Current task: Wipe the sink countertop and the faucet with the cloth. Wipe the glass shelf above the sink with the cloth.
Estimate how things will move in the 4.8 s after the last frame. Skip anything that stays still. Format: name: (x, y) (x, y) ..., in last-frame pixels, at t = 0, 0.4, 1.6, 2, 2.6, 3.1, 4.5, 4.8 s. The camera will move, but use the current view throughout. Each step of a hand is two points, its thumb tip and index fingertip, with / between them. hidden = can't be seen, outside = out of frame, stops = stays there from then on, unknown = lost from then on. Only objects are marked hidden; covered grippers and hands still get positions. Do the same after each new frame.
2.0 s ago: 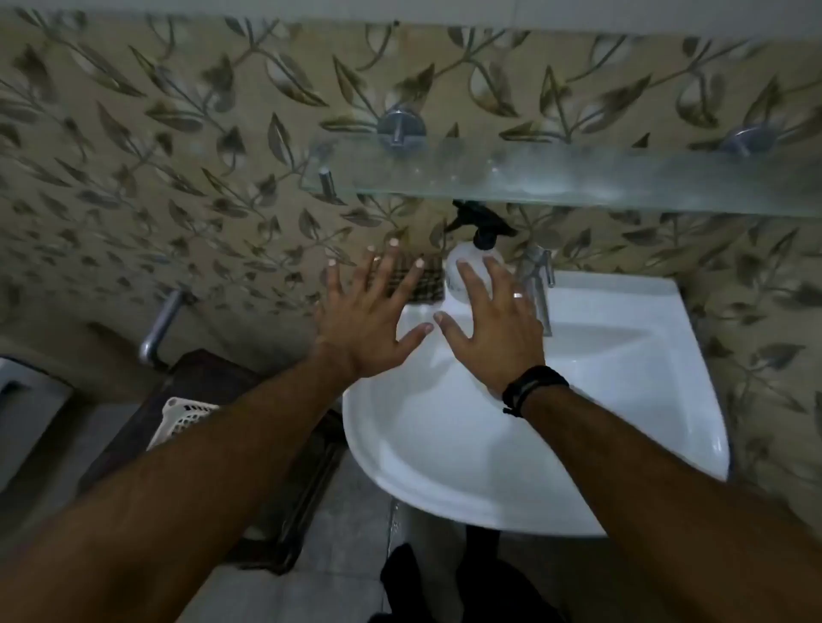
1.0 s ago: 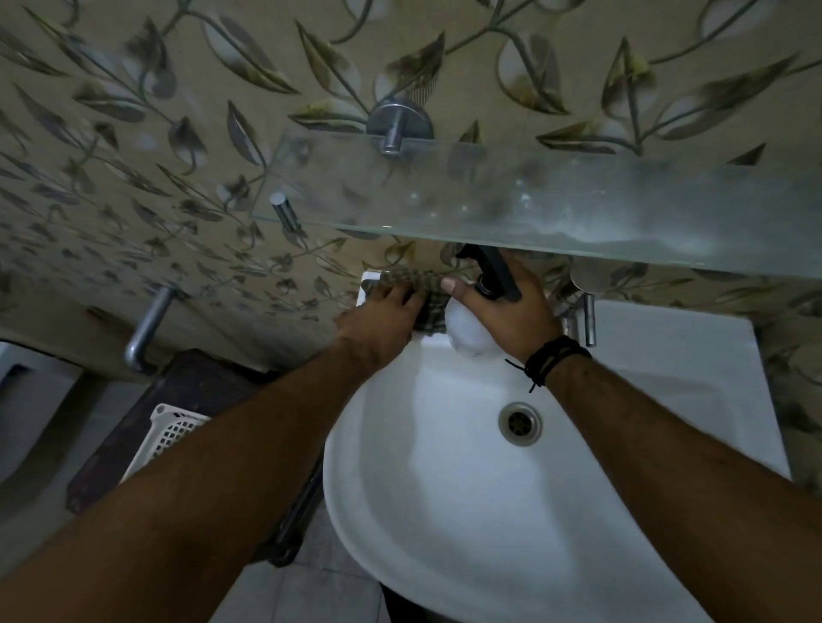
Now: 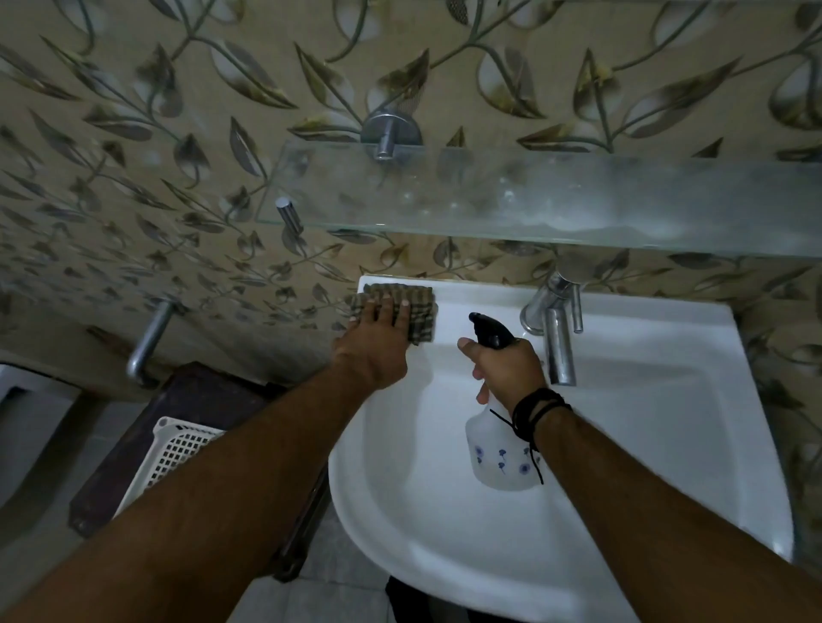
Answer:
white spray bottle with black trigger: (501, 421) (511, 452) (747, 527) (759, 521) (781, 512) (795, 526) (546, 538) (530, 448)
checkered cloth: (396, 312) (451, 310) (532, 349) (605, 341) (665, 327) (667, 338) (457, 266) (358, 124)
left hand: (400, 342)/(400, 298) (471, 355)/(471, 298) (561, 382)/(536, 339) (611, 383)/(611, 324) (691, 358)/(675, 306) (668, 377)/(682, 334) (400, 257)/(472, 217) (325, 173)/(357, 90)
right hand: (465, 338)/(469, 329) (478, 357)/(484, 359) (690, 411)/(695, 425) (704, 406)/(712, 409) (741, 384)/(751, 381) (759, 396)/(775, 371) (505, 313)/(531, 306) (461, 243)/(470, 226)

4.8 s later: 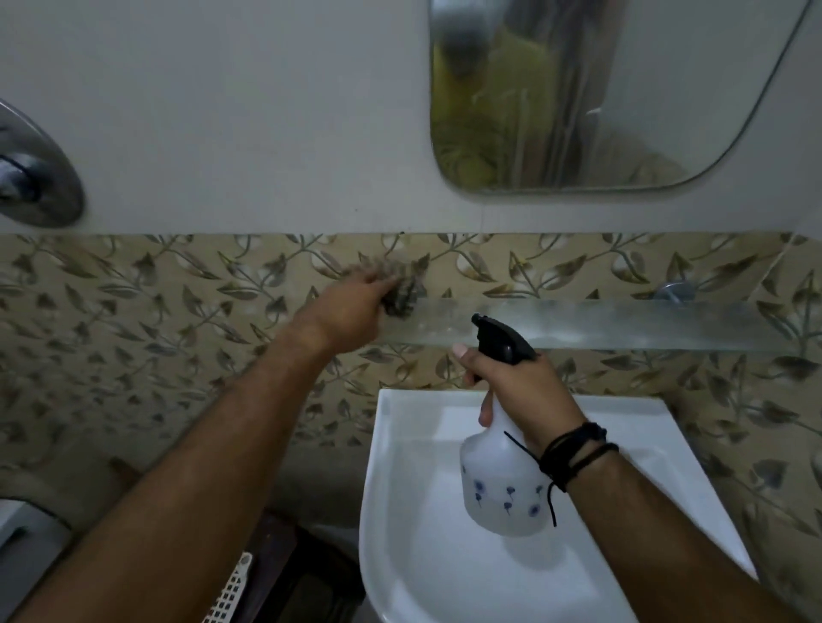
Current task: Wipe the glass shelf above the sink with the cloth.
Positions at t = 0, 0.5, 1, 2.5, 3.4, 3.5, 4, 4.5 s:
white spray bottle with black trigger: (505, 447) (520, 435) (551, 447) (647, 428) (737, 431) (760, 433) (821, 434) outside
checkered cloth: (396, 289) (386, 316) (423, 326) (461, 316) (548, 315) (607, 314) (653, 319) (747, 322)
left hand: (379, 313)/(395, 274) (422, 331)/(395, 314) (464, 338)/(438, 309) (489, 316)/(455, 295) (581, 314)/(541, 289) (645, 316)/(602, 289) (693, 321)/(635, 293) (799, 366)/(758, 304)
right hand: (457, 341)/(460, 334) (462, 339)/(466, 325) (502, 346)/(509, 328) (600, 329)/(602, 330) (699, 327)/(690, 344) (721, 326)/(714, 339) (791, 325)/(780, 351) outside

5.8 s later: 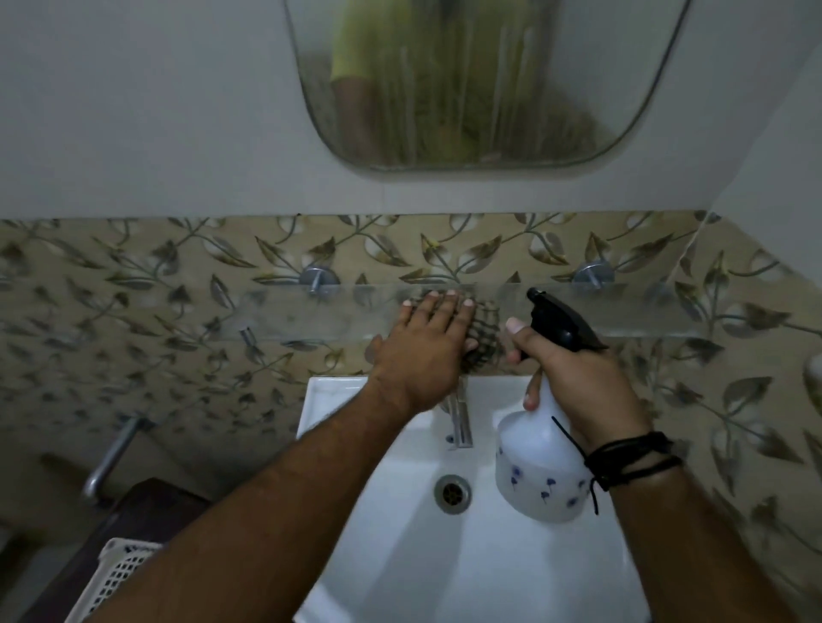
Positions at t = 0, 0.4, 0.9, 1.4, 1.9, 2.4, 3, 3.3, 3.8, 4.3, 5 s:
white spray bottle with black trigger: (545, 430) (454, 443) (380, 465) (363, 454) (379, 434) (453, 439) (531, 437) (590, 441) (610, 457) (648, 474) (503, 472)
checkered cloth: (452, 328) (355, 332) (284, 312) (283, 354) (284, 327) (414, 320) (440, 318) (555, 320) (583, 331) (633, 312) (419, 329)
left hand: (471, 339)/(469, 297) (350, 330)/(368, 297) (267, 295)/(278, 286) (245, 340)/(287, 329) (255, 333)/(298, 323) (386, 315)/(428, 308) (412, 318)/(449, 307) (528, 314)/(567, 318) (555, 309)/(610, 322) (591, 302)/(624, 317) (388, 332)/(426, 324)
right hand: (511, 315)/(517, 319) (415, 335)/(419, 363) (352, 371)/(358, 343) (352, 374)/(350, 392) (371, 353)/(366, 371) (444, 356)/(437, 374) (519, 354)/(519, 365) (585, 361)/(573, 364) (613, 377)/(604, 389) (649, 387)/(643, 400) (490, 383)/(486, 388)

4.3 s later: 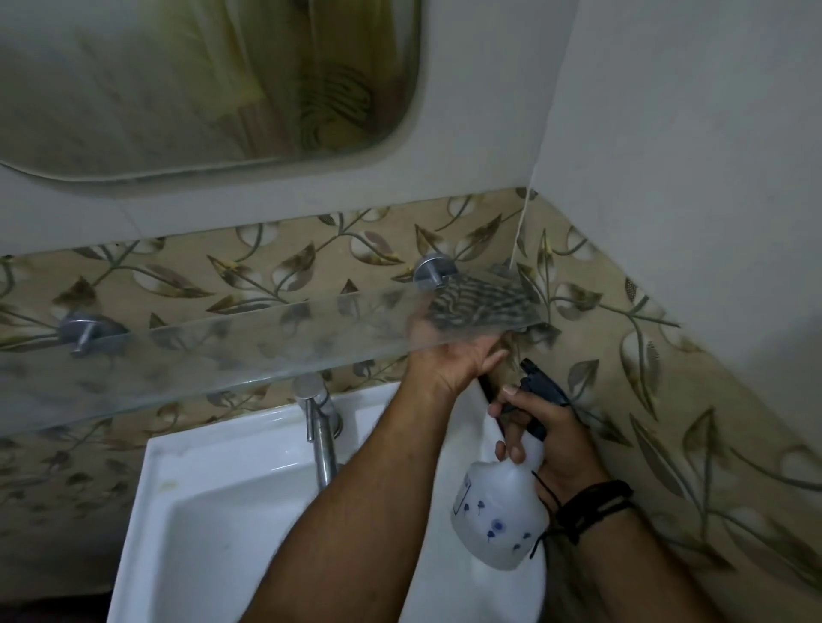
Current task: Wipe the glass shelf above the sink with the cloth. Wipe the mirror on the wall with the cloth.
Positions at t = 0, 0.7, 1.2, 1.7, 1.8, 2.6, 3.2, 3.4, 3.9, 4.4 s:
white spray bottle with black trigger: (505, 486) (344, 532) (192, 593) (166, 613) (153, 596) outside outside hidden outside outside
checkered cloth: (482, 303) (241, 370) (119, 456) (33, 559) (7, 537) hidden hidden hidden hidden hidden
left hand: (437, 301)/(477, 309) (199, 383)/(250, 362) (49, 464)/(138, 438) outside/(69, 516) outside/(45, 495) unknown
right hand: (499, 386)/(494, 403) (322, 425)/(318, 433) (151, 479)/(149, 443) (96, 493)/(121, 489) (74, 472)/(106, 471) outside unknown

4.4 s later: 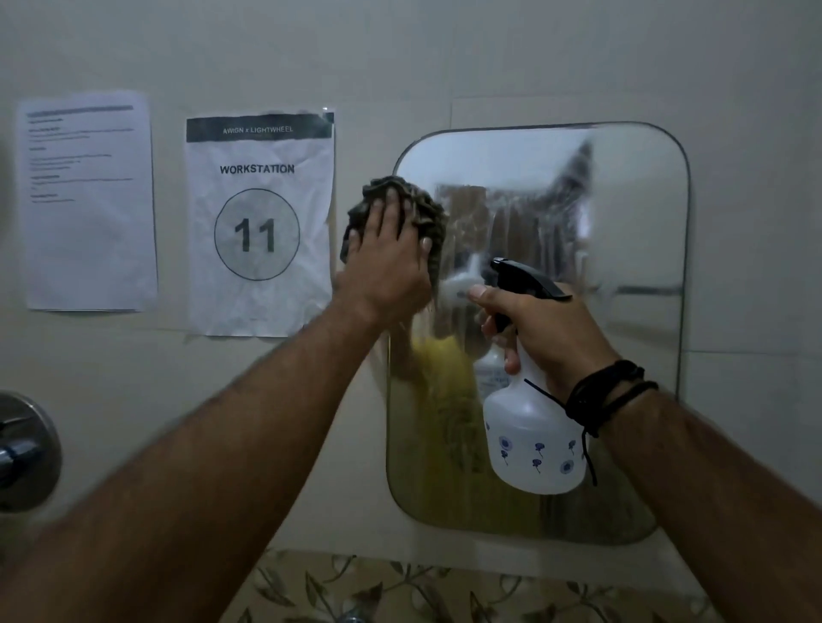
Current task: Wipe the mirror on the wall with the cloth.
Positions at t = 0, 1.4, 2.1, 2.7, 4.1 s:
white spray bottle with black trigger: (532, 398) (543, 491) (545, 578) (538, 612) outside
checkered cloth: (396, 221) (400, 269) (401, 395) (400, 480) (455, 430)
left hand: (422, 239)/(407, 201) (432, 292)/(411, 252) (432, 432)/(411, 383) (429, 516)/(411, 468) (487, 468)/(468, 415)
right hand: (477, 289)/(481, 299) (491, 368)/(489, 357) (484, 443)/(487, 439) (484, 478)/(485, 493) (518, 496)/(525, 502)

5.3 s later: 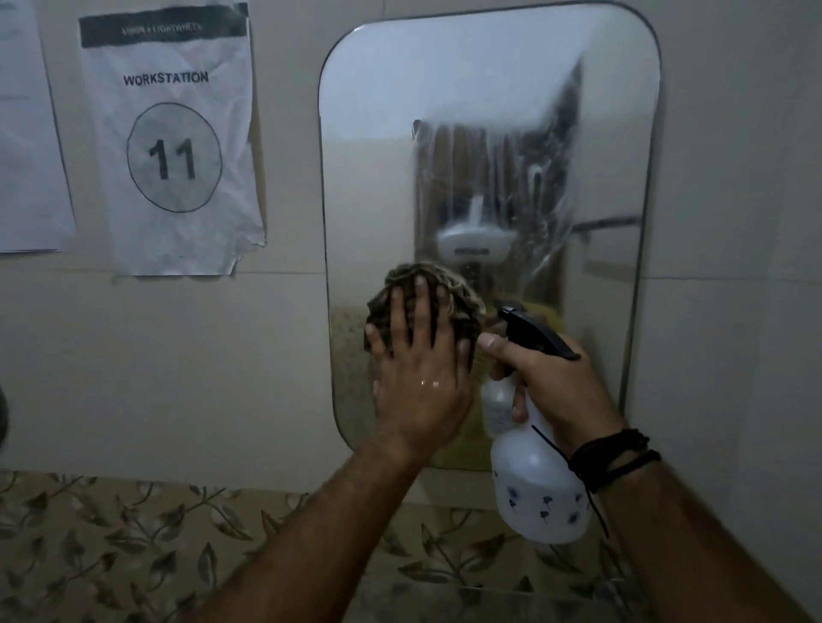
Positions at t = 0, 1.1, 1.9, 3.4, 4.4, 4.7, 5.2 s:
white spray bottle with black trigger: (538, 447) (542, 385) (561, 308) (636, 333) (658, 353) (664, 370) (681, 386)
checkered cloth: (425, 308) (415, 221) (424, 42) (517, 43) (548, 58) (565, 105) (598, 145)
left hand: (460, 341)/(439, 291) (451, 254)/(429, 200) (454, 68)/(438, 10) (548, 77)/(539, 13) (576, 94)/(570, 26) (591, 144)/(585, 77) (621, 183)/(624, 118)
right hand: (484, 335)/(489, 339) (484, 263)/(482, 269) (504, 188)/(509, 190) (582, 213)/(578, 235) (607, 234)/(599, 257) (614, 248)/(605, 269) (635, 264)/(627, 279)

